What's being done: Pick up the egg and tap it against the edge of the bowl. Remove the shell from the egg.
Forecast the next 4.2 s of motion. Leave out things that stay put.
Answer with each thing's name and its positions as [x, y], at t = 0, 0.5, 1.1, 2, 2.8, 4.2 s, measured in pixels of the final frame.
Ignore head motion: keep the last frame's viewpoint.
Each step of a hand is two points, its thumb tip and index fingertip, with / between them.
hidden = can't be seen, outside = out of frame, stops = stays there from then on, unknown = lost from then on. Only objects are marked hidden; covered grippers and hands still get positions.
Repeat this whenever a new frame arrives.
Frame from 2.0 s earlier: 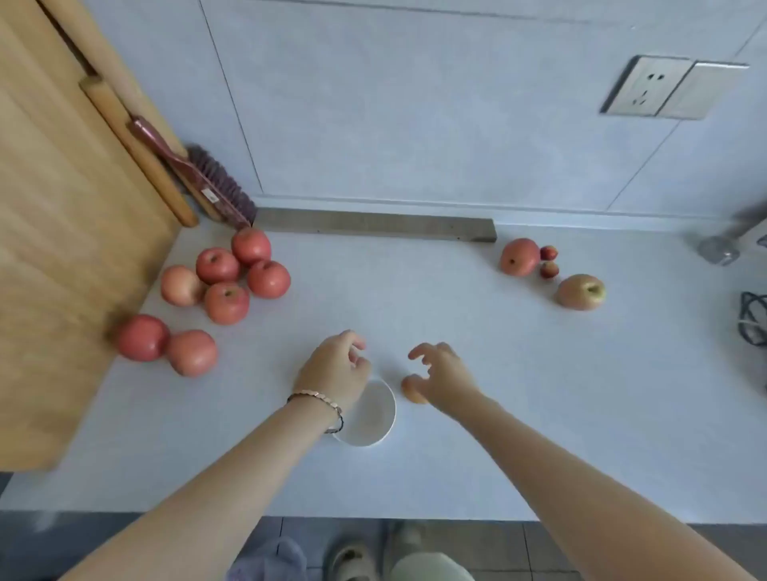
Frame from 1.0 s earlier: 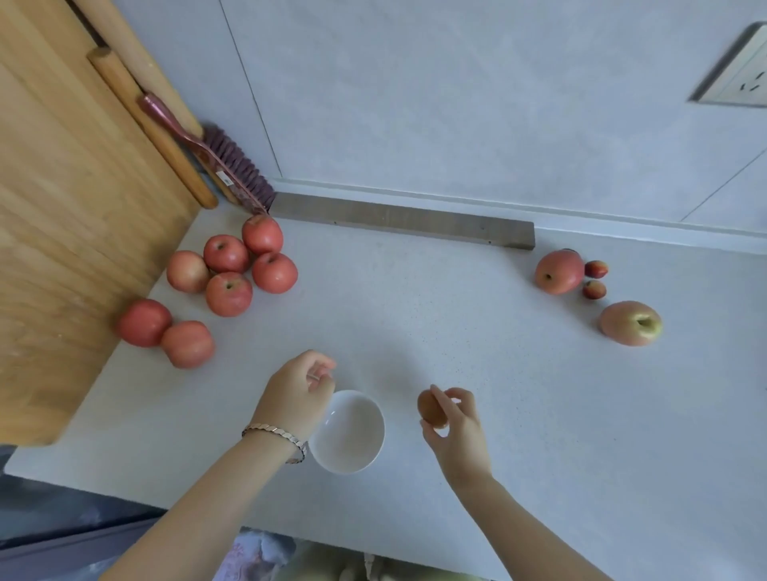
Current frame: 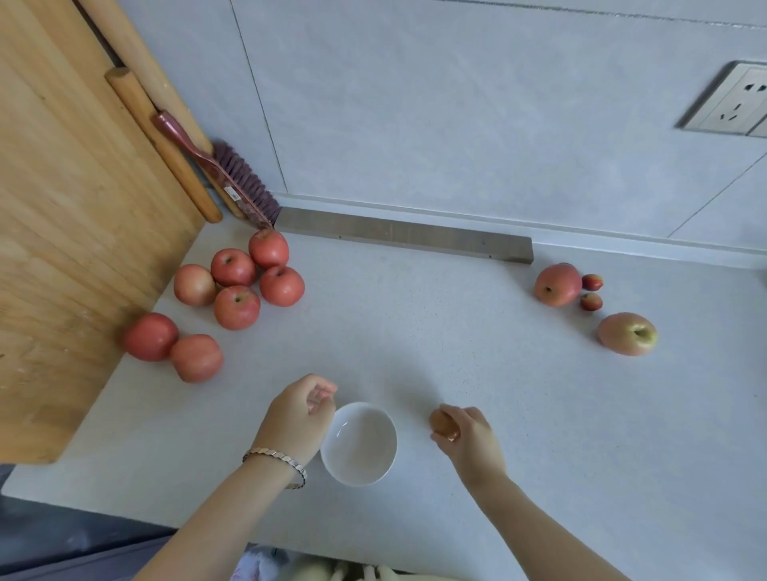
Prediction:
boiled egg: [443, 422] [440, 427] [457, 421] [445, 419] [438, 418] [446, 404]
left hand: [329, 393]/[343, 393] [335, 389]/[347, 391] [336, 389]/[349, 388] [336, 388]/[347, 392] [335, 402]/[346, 403] [465, 425]/[456, 377]
right hand: [434, 435]/[436, 407] [430, 433]/[441, 409] [450, 429]/[467, 406] [438, 429]/[452, 394] [439, 442]/[431, 409] [473, 400]/[456, 373]

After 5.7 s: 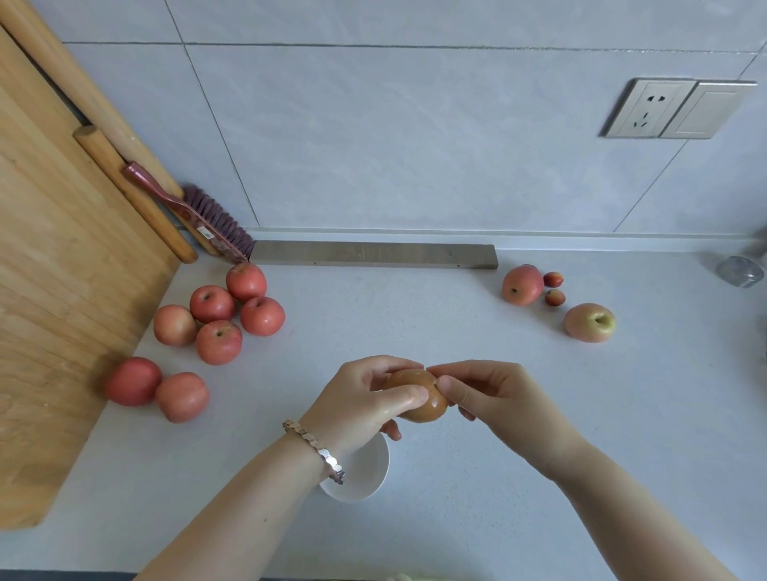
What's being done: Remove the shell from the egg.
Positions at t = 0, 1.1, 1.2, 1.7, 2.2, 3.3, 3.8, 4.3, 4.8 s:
boiled egg: [418, 394] [413, 379] [415, 381] [422, 378] [421, 376] [428, 380] [429, 377] [433, 383] [433, 385]
left hand: [425, 395]/[434, 375] [434, 405]/[419, 356] [441, 405]/[425, 359] [452, 400]/[434, 357] [434, 393]/[419, 360] [455, 399]/[421, 357] [440, 391]/[421, 364] [439, 391]/[425, 370] [430, 387]/[434, 370]
right hand: [432, 381]/[417, 377] [441, 363]/[422, 364] [434, 367]/[420, 363] [454, 357]/[436, 359] [462, 372]/[451, 358] [456, 364]/[440, 371] [455, 375]/[433, 366] [463, 361]/[444, 372] [463, 366]/[441, 377]

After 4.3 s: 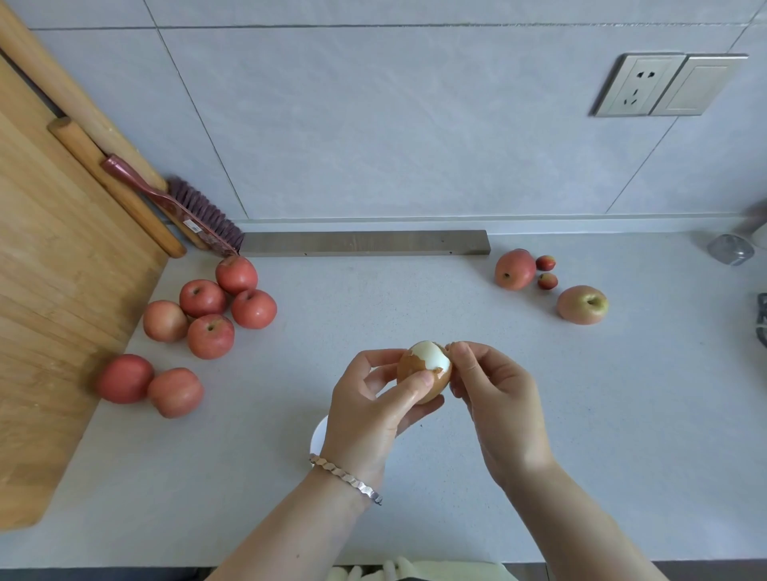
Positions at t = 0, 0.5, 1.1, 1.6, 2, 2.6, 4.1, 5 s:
left hand: [429, 376]/[416, 355] [420, 372]/[424, 356] [455, 403]/[425, 356] [411, 366]/[420, 349] [412, 363]/[422, 349] [449, 378]/[421, 359] [438, 370]/[431, 360] [438, 370]/[430, 357]
right hand: [453, 346]/[435, 358] [453, 351]/[432, 363] [452, 351]/[436, 371] [465, 347]/[459, 355] [462, 346]/[447, 361] [450, 362]/[438, 357] [473, 350]/[458, 360] [450, 354]/[432, 361]

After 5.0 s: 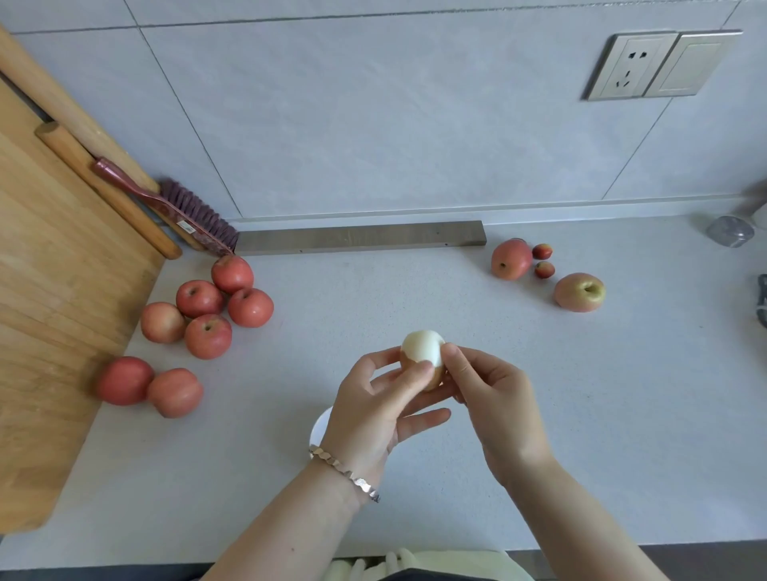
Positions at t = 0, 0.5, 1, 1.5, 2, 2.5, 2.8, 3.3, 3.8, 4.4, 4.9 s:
left hand: [428, 362]/[421, 350] [413, 362]/[414, 343] [439, 366]/[417, 352] [435, 373]/[407, 362] [409, 367]/[426, 364] [447, 374]/[416, 358] [446, 386]/[417, 358] [409, 357]/[424, 350] [413, 355]/[422, 346] [435, 359]/[426, 361] [408, 351]/[412, 345]
right hand: [441, 346]/[423, 354] [452, 350]/[433, 354] [433, 351]/[419, 350] [439, 352]/[420, 379] [449, 367]/[421, 356] [439, 349]/[419, 357] [446, 352]/[422, 355] [471, 348]/[458, 355] [465, 343]/[447, 364] [434, 357]/[422, 366] [463, 354]/[452, 351]

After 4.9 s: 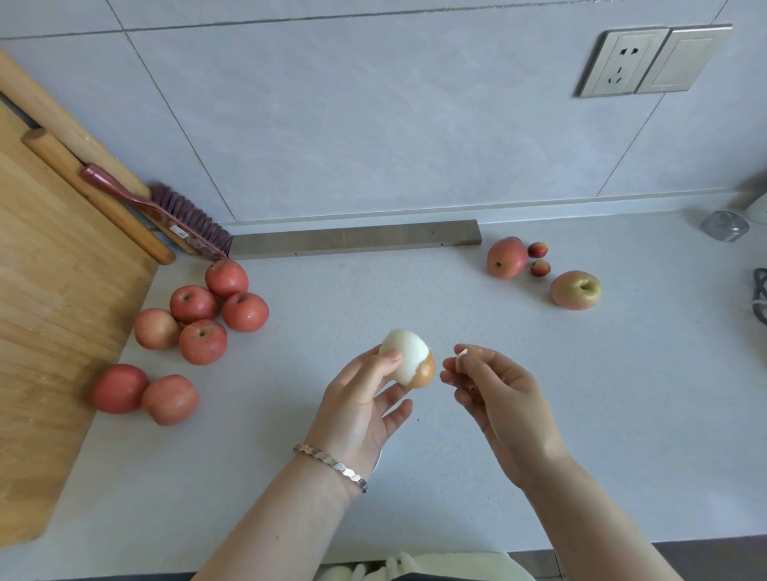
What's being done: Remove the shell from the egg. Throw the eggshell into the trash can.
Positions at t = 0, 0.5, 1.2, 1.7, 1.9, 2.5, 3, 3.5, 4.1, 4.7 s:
boiled egg: [407, 358] [411, 370] [414, 372] [412, 376] [408, 370] [409, 360] [401, 349] [393, 355] [396, 371] [111, 550]
brown eggshell pieces: [469, 383] [461, 390] [451, 400] [455, 382] [458, 393] [449, 391] [441, 383] [462, 388] [374, 426] [299, 458]
left hand: [402, 355]/[406, 349] [424, 369]/[414, 349] [414, 370]/[410, 349] [421, 362]/[421, 358] [412, 357]/[410, 346] [418, 359]/[401, 336] [414, 344]/[389, 328] [379, 333]/[395, 343] [387, 356]/[390, 361] [101, 534]/[90, 537]
right hand: [458, 356]/[447, 354] [431, 358]/[415, 371] [430, 356]/[411, 364] [447, 360]/[440, 371] [445, 372]/[428, 368] [436, 362]/[418, 367] [438, 366]/[439, 363] [443, 344]/[432, 350] [435, 375]/[437, 375] [221, 485]/[205, 512]

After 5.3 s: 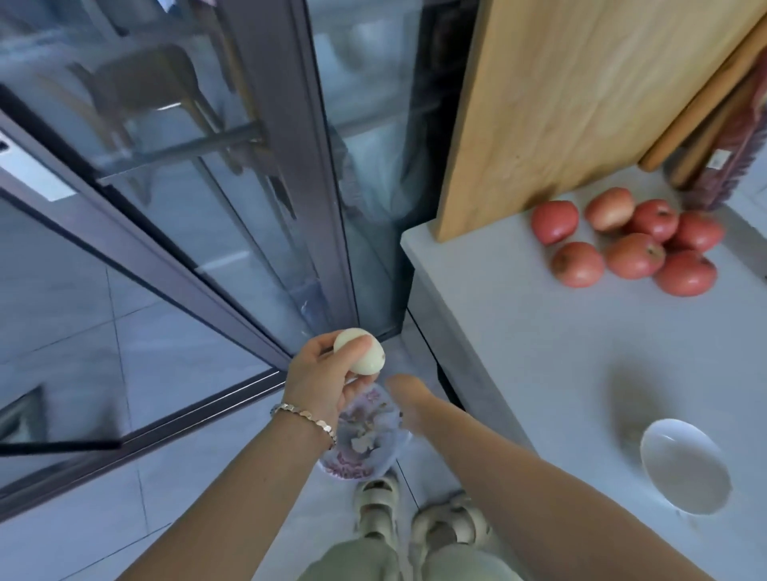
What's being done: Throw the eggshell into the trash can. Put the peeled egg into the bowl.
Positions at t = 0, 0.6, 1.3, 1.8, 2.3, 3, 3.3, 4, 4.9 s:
boiled egg: [360, 352] [319, 359] [383, 381] outside outside outside outside outside outside
left hand: [366, 337]/[358, 336] [324, 343]/[312, 342] [390, 368]/[386, 360] outside/[751, 414] outside outside outside outside outside
right hand: [387, 386]/[381, 385] [363, 407]/[362, 410] [406, 417]/[397, 405] outside outside outside outside outside outside

